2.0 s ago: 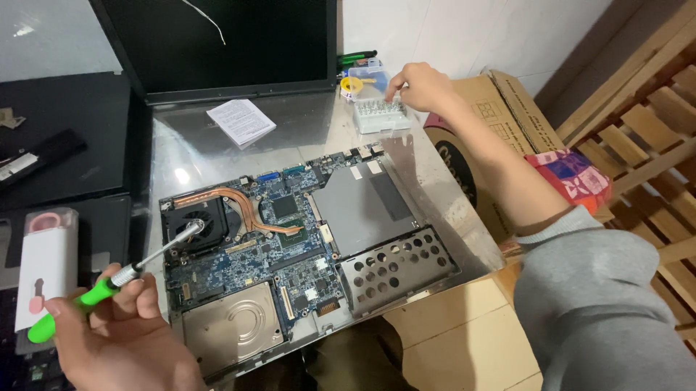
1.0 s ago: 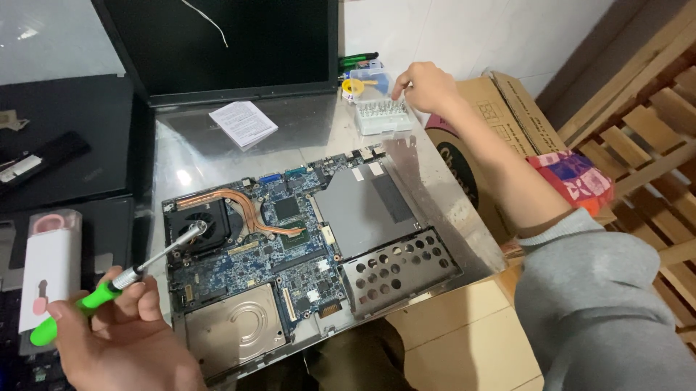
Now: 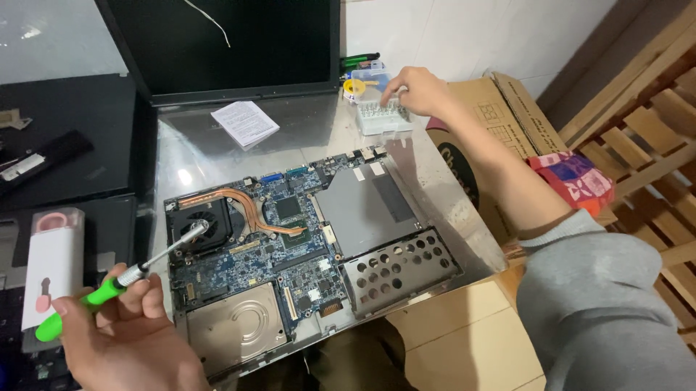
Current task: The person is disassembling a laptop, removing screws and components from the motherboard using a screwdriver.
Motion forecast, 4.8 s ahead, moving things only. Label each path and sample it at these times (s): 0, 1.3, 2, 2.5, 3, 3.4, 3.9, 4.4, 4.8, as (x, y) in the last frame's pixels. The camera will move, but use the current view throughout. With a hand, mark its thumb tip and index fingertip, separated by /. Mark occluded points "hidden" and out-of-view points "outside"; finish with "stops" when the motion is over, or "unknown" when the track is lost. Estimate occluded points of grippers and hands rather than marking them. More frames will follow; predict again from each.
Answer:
green-handled screwdriver: (122, 281) (122, 284) (122, 285) (120, 287) (119, 287) (123, 278) (246, 251) (249, 254) (242, 257)
left hand: (56, 313)/(98, 280) (48, 311)/(89, 283) (47, 313)/(83, 283) (45, 316)/(85, 281) (45, 315)/(85, 282) (52, 309)/(98, 277) (186, 265)/(210, 248) (195, 269)/(219, 253) (179, 275)/(203, 256)
right hand: (408, 99)/(382, 103) (394, 102)/(365, 106) (381, 105)/(365, 108) (374, 100)/(382, 97) (375, 102)/(384, 99) (403, 54)/(401, 64) (380, 211)/(372, 213) (370, 216)/(363, 224) (364, 215)/(357, 224)

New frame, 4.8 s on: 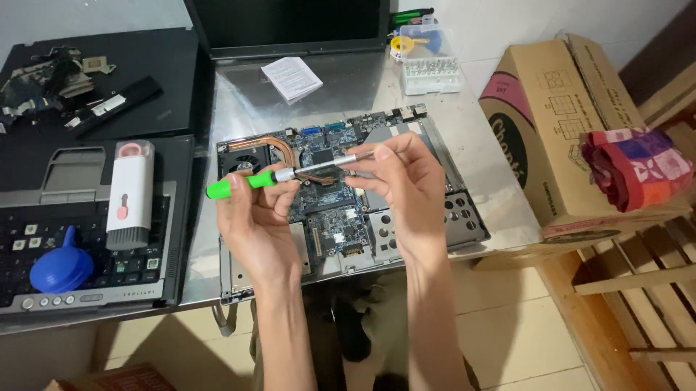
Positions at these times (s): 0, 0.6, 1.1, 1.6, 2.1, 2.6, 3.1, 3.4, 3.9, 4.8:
green-handled screwdriver: (277, 176) (272, 177) (267, 177) (219, 201) (232, 192) (234, 193) (249, 178) (251, 171) (256, 169) (269, 188)
small metal screwdriver bit: (364, 155) (366, 152) (316, 181) (263, 212) hidden hidden hidden hidden hidden hidden
left hand: (228, 180)/(247, 172) (220, 184)/(232, 175) (225, 180)/(229, 176) (188, 182)/(197, 187) (225, 175)/(221, 182) (226, 175)/(220, 183) (259, 171)/(241, 154) (258, 171)/(236, 127) (265, 169)/(234, 147) (276, 157)/(276, 147)
right hand: (382, 146)/(375, 155) (375, 146)/(370, 152) (364, 157)/(354, 158) (318, 191)/(309, 194) (305, 206)/(284, 201) (304, 208)/(283, 203) (289, 206)/(270, 202) (288, 206)/(272, 192) (285, 211)/(277, 202) (278, 216)/(294, 209)

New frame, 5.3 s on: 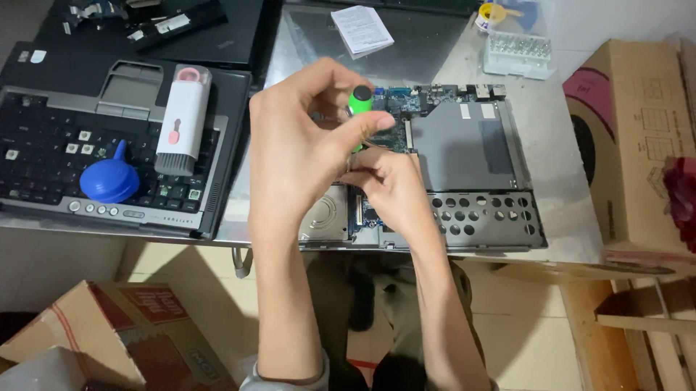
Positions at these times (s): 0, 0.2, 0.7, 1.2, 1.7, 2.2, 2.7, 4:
green-handled screwdriver: (357, 141) (342, 143) (342, 125) (379, 131) (198, 124) (235, 130) (244, 123) (248, 125)
small metal screwdriver bit: hidden hidden hidden (437, 154) (643, 69) hidden hidden hidden
left hand: (379, 117)/(362, 89) (374, 108)/(319, 103) (258, 78)/(297, 114) (303, 83)/(329, 123) (171, 149)/(213, 148) (182, 138)/(208, 141) (184, 129)/(221, 140) (184, 130)/(225, 141)
right hand: (349, 176)/(344, 169) (356, 176)/(340, 169) (414, 152)/(388, 136) (456, 159)/(443, 153) (658, 78)/(652, 81) (537, 29)/(542, 25) (519, 33)/(521, 30) (523, 40)/(526, 40)

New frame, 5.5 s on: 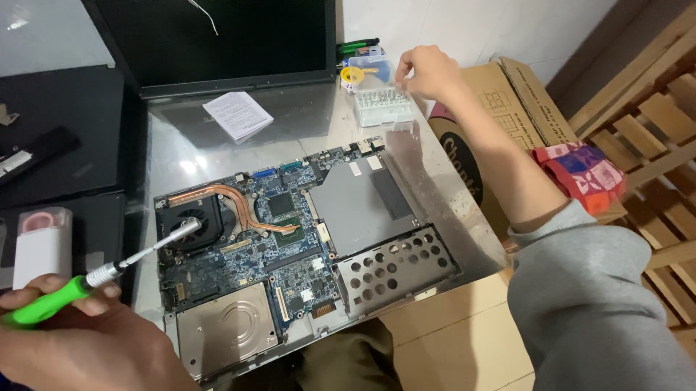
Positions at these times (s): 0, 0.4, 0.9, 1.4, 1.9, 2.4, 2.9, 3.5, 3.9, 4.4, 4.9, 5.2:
green-handled screwdriver: (92, 280) (88, 281) (136, 271) (180, 266) (176, 261) (178, 253) (174, 253) (172, 255) (170, 256) (188, 237) (215, 237) (221, 242)
small metal screwdriver bit: hidden hidden hidden (295, 248) (362, 135) (390, 88) (387, 93) hidden hidden hidden hidden hidden
small metal screwdriver bit: hidden hidden hidden hidden hidden hidden hidden hidden hidden (324, 118) (312, 192) (305, 208)
left hand: (3, 326)/(49, 307) (7, 328)/(42, 309) outside/(69, 286) (48, 275)/(117, 267) (50, 272)/(118, 266) (62, 256)/(123, 254) (57, 259)/(118, 254) (55, 263)/(117, 255) (49, 265)/(116, 260) (83, 255)/(136, 250) (121, 256)/(170, 250) (130, 257)/(176, 254)
right hand: (402, 87)/(401, 83) (396, 94)/(393, 92) (332, 160)/(329, 149) (306, 238)/(288, 237) (390, 89)/(389, 85) (392, 87)/(396, 80) (391, 91)/(394, 82) (388, 89)/(390, 82) (368, 97)/(373, 90) (342, 106)/(345, 110) (330, 177)/(327, 177) (320, 199)/(338, 175)

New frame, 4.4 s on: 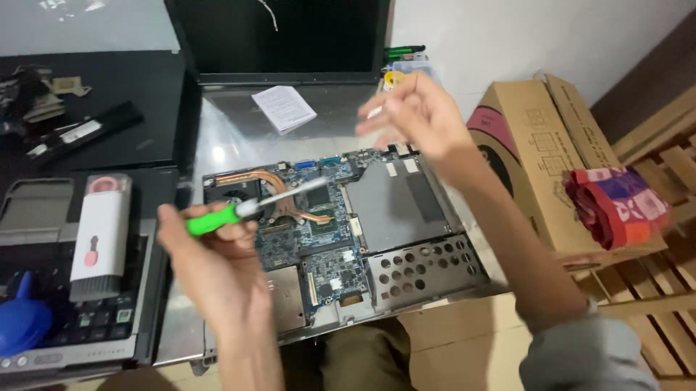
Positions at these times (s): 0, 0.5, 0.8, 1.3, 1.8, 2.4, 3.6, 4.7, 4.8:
green-handled screwdriver: (239, 212) (266, 213) (269, 219) (258, 219) (252, 220) (267, 215) (240, 247) (258, 246) (247, 257)
small metal screwdriver bit: (374, 112) (367, 177) (360, 191) (349, 191) (343, 193) (360, 188) (265, 268) hidden hidden
left hand: (152, 218)/(195, 218) (186, 221)/(226, 221) (192, 223)/(230, 225) (175, 226)/(218, 227) (169, 228)/(212, 228) (183, 217)/(224, 222) (237, 213)/(220, 194) (269, 220)/(249, 205) (259, 230)/(244, 214)
right hand: (394, 101)/(394, 106) (388, 163)/(381, 165) (375, 184)/(394, 163) (357, 187)/(399, 165) (346, 195)/(387, 167) (369, 184)/(376, 172) (280, 265)/(277, 258) (290, 260)/(278, 258) (289, 263)/(278, 263)

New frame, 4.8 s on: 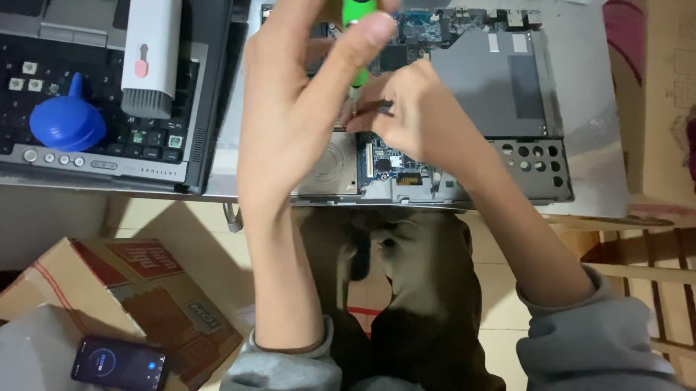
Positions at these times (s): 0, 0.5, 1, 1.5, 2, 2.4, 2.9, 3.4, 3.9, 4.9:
green-handled screwdriver: (358, 74) (363, 76) (377, 28) (364, 34) (330, 73) (226, 63) (253, 112) (256, 122) (275, 133) (267, 122)
small metal screwdriver bit: hidden hidden hidden hidden (345, 111) (285, 113) (287, 166) (288, 172) hidden hidden
left hand: (388, 35)/(370, 9) (383, 35)/(378, 4) (390, 49)/(391, 23) (386, 35)/(354, 26) (346, 26)/(342, 31) (188, 22)/(208, 17) (238, 59)/(261, 60) (241, 58)/(260, 67) (284, 101)/(305, 107) (274, 133)/(306, 67)
right hand: (370, 124)/(357, 121) (374, 124)/(361, 114) (356, 104)/(356, 94) (363, 116)/(345, 84) (350, 123)/(347, 112) (302, 123)/(295, 112) (305, 176)/(299, 174) (306, 178)/(301, 174) (297, 177)/(308, 165) (337, 168)/(323, 168)

